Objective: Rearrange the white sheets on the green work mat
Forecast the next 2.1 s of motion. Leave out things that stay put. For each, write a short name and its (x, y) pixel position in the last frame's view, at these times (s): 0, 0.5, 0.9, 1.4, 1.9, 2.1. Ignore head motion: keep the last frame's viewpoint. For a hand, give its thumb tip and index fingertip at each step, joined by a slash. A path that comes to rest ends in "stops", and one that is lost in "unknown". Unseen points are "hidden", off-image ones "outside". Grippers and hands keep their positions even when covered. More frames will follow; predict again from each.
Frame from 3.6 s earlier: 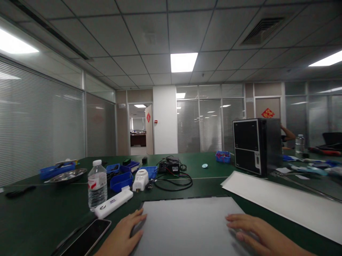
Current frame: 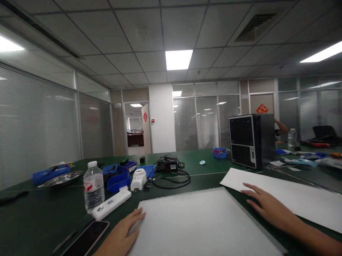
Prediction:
opaque white sheet: (286, 197) (288, 199) (232, 215) (204, 222) (189, 224) (188, 223)
left hand: (138, 230)/(144, 215) (137, 232)/(144, 218) (136, 232)/(144, 218) (141, 227)/(145, 215) (132, 239)/(145, 216) (137, 230)/(144, 220)
right hand: (248, 203)/(242, 193) (265, 198)/(259, 191) (241, 228)/(229, 215) (242, 226)/(234, 215) (239, 240)/(225, 220) (239, 229)/(230, 216)

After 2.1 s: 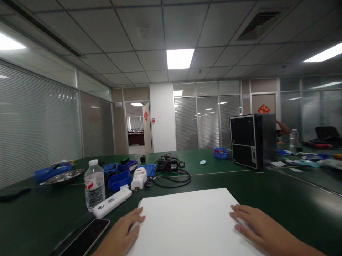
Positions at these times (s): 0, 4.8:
opaque white sheet: (188, 222) (272, 197)
left hand: (138, 229)/(144, 218) (135, 208)/(140, 209)

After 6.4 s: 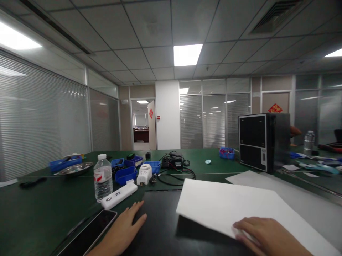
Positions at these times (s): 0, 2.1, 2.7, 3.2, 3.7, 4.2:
opaque white sheet: (240, 213) (199, 224) stops
translucent film sheet: (283, 192) (239, 213) (220, 218) (214, 223) (203, 222) (196, 222)
left hand: (145, 215)/(142, 202) (144, 226)/(150, 210) (146, 224)/(150, 210) stops
right hand: (243, 233)/(234, 228) (250, 221)/(239, 210) (247, 227)/(238, 218) (248, 233)/(247, 236) (246, 226)/(236, 207) (247, 227)/(238, 216)

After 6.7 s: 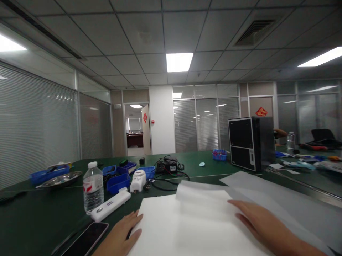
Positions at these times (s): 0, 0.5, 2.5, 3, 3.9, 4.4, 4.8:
translucent film sheet: (232, 210) (206, 223) (194, 224) (194, 224) hidden hidden hidden
translucent film sheet: (289, 198) (289, 198) (289, 198) (283, 205) (200, 223) (192, 222) (188, 223)
left hand: (138, 230)/(142, 216) (139, 230)/(142, 216) (138, 234)/(143, 216) (138, 234)/(143, 217) (140, 230)/(143, 216) (140, 231)/(143, 216) (133, 238)/(142, 215)
right hand: (239, 216)/(231, 205) (237, 218)/(236, 219) (257, 205)/(256, 194) (257, 200)/(252, 202) (238, 236)/(228, 230) (235, 240)/(229, 240) (237, 248)/(226, 243)

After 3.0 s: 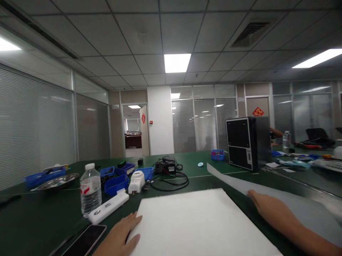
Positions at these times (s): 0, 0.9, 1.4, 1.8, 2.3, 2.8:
translucent film sheet: (278, 203) (198, 223) (190, 222) (186, 223) (186, 224) (190, 223)
right hand: (254, 199)/(249, 201) (236, 235)/(226, 229) (232, 239)/(227, 239) (234, 246)/(223, 242) (235, 229)/(223, 223) (242, 203)/(234, 200)

